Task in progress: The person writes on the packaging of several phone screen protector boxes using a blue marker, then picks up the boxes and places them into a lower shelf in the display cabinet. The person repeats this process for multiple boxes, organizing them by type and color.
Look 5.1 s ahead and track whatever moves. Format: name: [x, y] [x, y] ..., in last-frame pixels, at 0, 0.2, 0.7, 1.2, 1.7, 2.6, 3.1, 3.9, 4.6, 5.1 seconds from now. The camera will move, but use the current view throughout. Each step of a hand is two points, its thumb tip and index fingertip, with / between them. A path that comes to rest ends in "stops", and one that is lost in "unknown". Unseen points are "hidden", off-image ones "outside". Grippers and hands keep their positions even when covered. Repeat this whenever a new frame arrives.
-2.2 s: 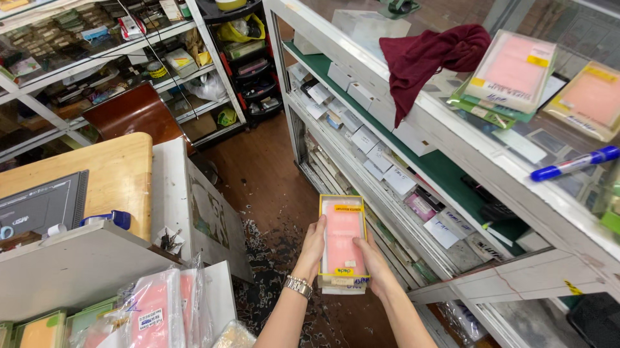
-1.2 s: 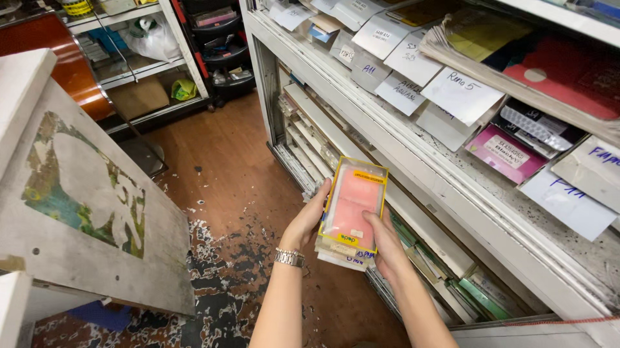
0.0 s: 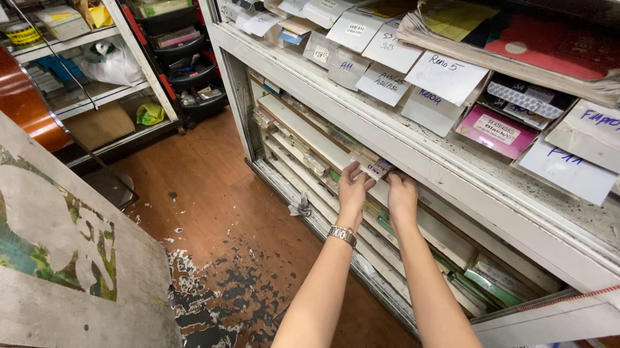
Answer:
left hand: [363, 172]/[357, 162] [367, 176]/[367, 161] [339, 188]/[345, 184] outside unknown
right hand: [394, 175]/[392, 172] [399, 171]/[401, 166] [386, 192]/[380, 186] outside/[409, 6] unknown

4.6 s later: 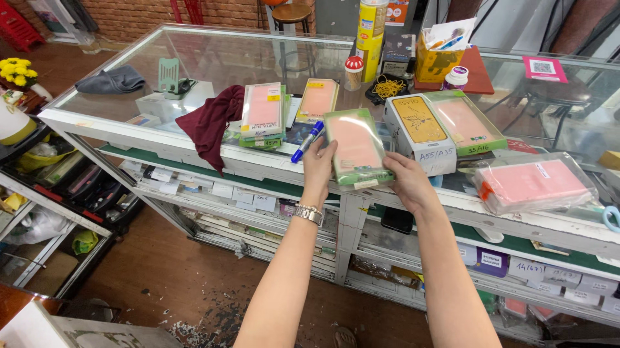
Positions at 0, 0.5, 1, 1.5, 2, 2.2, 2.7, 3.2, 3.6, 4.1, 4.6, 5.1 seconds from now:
green box labeled 14PRM/15 plus: [356, 146] [347, 145] [367, 119] [327, 99] [321, 101] [321, 101] [321, 101] [321, 101] [321, 101] [313, 112] [298, 119] [274, 195]
green box labeled 14pro: [362, 182] [357, 190] [355, 161] [355, 161] [356, 147] [360, 146] [372, 156] [381, 121] [315, 90] [323, 98] [340, 120] [331, 180]
left hand: [334, 144]/[329, 136] [330, 150]/[325, 139] [316, 138]/[316, 133] [312, 139]/[314, 134] [333, 146]/[329, 144] [337, 153]/[334, 150] [348, 162]/[347, 160] [308, 132]/[310, 128] [294, 116]/[294, 117] [302, 112]/[308, 115] [308, 128]/[311, 124] [272, 186]/[281, 180]
right hand: [387, 160]/[380, 154] [378, 161]/[372, 151] [398, 134]/[391, 127] [351, 102]/[342, 104] [372, 141]/[378, 133] [384, 137]/[386, 132] [397, 147]/[399, 140] [408, 119]/[408, 108] [338, 89]/[340, 84] [342, 99]/[340, 101] [367, 123]/[359, 120] [350, 181]/[347, 170]

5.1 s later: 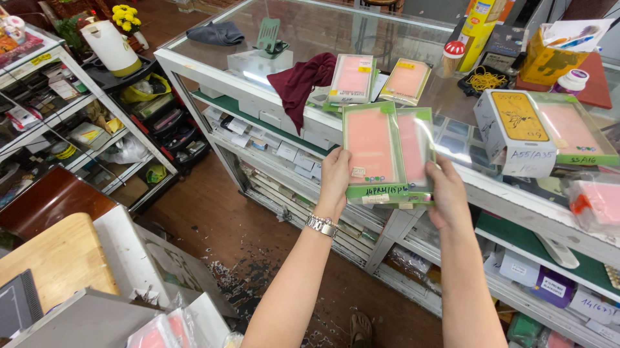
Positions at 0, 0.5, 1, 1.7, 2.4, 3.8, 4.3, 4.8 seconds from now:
green box labeled 14PRM/15 plus: [372, 151] [294, 212] [332, 204] [382, 186] [308, 211] [302, 241] [310, 238] [307, 219]
green box labeled 14pro: [415, 157] [318, 249] [340, 246] [370, 240] [319, 252] [312, 252] [322, 244] [316, 209]
blue marker: [398, 119] [398, 119] [430, 146] [467, 135] stops
left hand: [348, 153]/[356, 150] [288, 205]/[296, 192] [312, 203]/[310, 189] [340, 190]/[337, 177] [290, 218]/[288, 204] [293, 232]/[293, 225] [306, 220]/[311, 213] [305, 206]/[303, 197]
right hand: [429, 165]/[426, 154] [331, 207]/[334, 195] [405, 163]/[420, 144] [420, 157]/[424, 150] [331, 219]/[326, 207] [319, 235]/[317, 228] [334, 232]/[332, 223] [328, 199]/[325, 195]

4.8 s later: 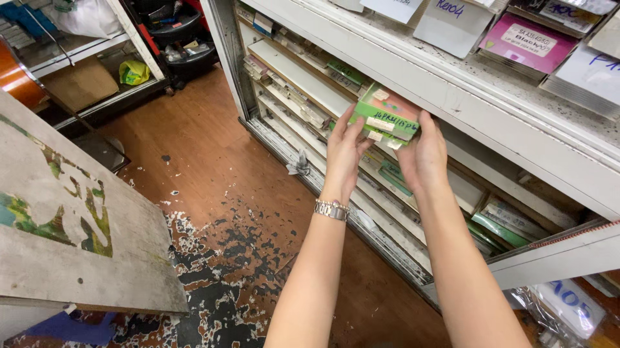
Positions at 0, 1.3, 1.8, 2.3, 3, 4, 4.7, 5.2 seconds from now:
green box labeled 14PRM/15 plus: [387, 113] [401, 116] hidden hidden hidden hidden hidden hidden
left hand: [360, 119]/[356, 104] [364, 125]/[351, 103] [402, 24]/[404, 23] unknown
right hand: [428, 112]/[417, 105] [394, 120]/[406, 104] [496, 10]/[442, 26] unknown

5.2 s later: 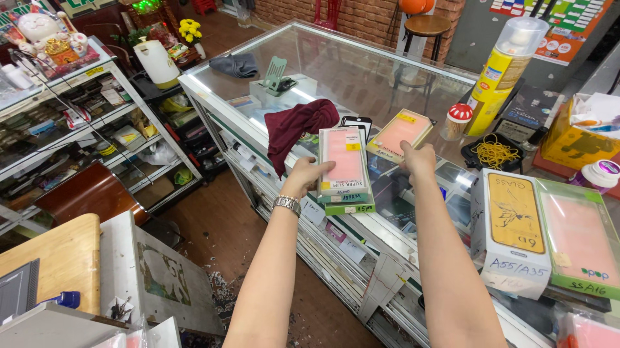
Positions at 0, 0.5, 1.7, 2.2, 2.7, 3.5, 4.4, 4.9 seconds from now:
white Super Slim box with pink insert: [344, 161] [344, 160] [344, 183] [344, 183] [355, 169] [358, 125] [396, 150] [360, 181]
green box labeled 15PRM: [347, 197] [348, 199] [345, 195] [345, 195] [345, 195] [346, 131] [347, 167] [349, 195]
yellow Fashion Case box with pink insert: [401, 134] [400, 131] [358, 128] [339, 152] [351, 136] [375, 115] [397, 105] [359, 143]
left hand: [331, 165]/[315, 161] [335, 160]/[309, 144] [335, 139]/[332, 142] [315, 159]/[318, 159] [330, 136]/[332, 140] [350, 130]/[332, 102] [331, 177]/[316, 151] [331, 165]/[312, 148]
right hand: [402, 143]/[417, 148] [402, 143]/[410, 143] [386, 141]/[385, 128] [370, 158]/[364, 161] [375, 146]/[367, 150] [392, 135]/[382, 136] [420, 125]/[414, 118] [381, 152]/[377, 146]

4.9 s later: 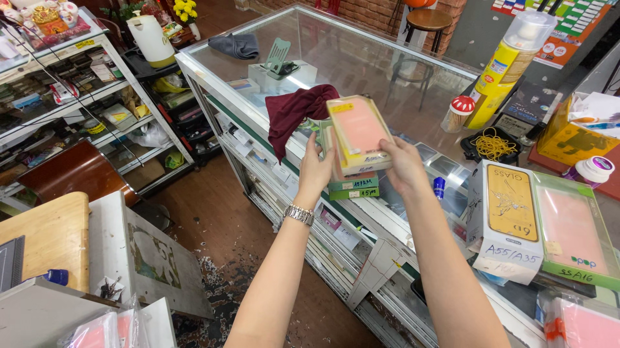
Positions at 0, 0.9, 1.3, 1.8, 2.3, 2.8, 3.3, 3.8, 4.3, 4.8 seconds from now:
white Super Slim box with pink insert: [360, 166] [356, 180] [348, 184] [388, 207] [384, 208] [381, 208] [369, 233] hidden hidden hidden
green box labeled 15PRM: [350, 180] [354, 186] [350, 191] [385, 214] [383, 215] [381, 212] [368, 238] hidden hidden hidden
green box labeled 15pro: [354, 193] [355, 194] [354, 199] [387, 225] [391, 234] [389, 230] [369, 265] [265, 332] [232, 337] [268, 298]
yellow Fashion Case box with pink insert: [360, 129] [350, 140] [346, 141] [396, 162] [392, 164] [390, 165] [379, 183] [299, 232] [256, 269] [273, 263]
left hand: [332, 150]/[313, 133] [331, 139]/[318, 131] [330, 148]/[327, 145] [376, 163]/[380, 161] [364, 175]/[361, 159] [356, 169]/[363, 168] [348, 198]/[354, 186] [269, 246]/[277, 229] [228, 283]/[236, 266] [256, 273]/[258, 263]
right hand: [382, 138]/[378, 133] [371, 148]/[381, 143] [361, 153]/[357, 157] [414, 173]/[407, 177] [412, 179]/[406, 174] [416, 179]/[403, 176] [400, 208]/[398, 188] [314, 264]/[319, 235] [266, 291]/[274, 270] [282, 275]/[288, 263]

